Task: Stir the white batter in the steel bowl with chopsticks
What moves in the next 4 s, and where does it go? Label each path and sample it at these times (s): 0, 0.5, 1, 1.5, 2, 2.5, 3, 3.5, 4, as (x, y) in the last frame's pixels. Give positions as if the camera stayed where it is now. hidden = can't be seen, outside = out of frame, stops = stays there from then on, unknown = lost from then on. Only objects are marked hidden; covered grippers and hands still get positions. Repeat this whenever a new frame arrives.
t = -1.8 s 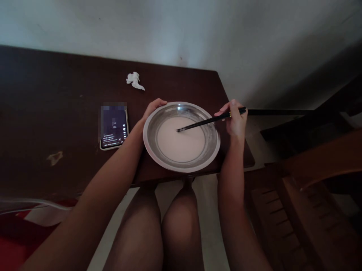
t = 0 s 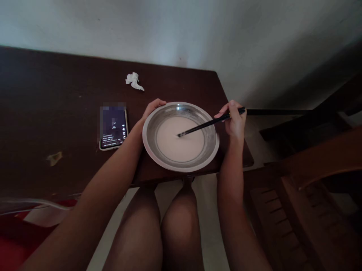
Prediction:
pair of black chopsticks: (212, 123) (204, 125) (209, 119) (208, 125) (202, 123) (208, 121) (204, 125) (204, 120) (209, 123)

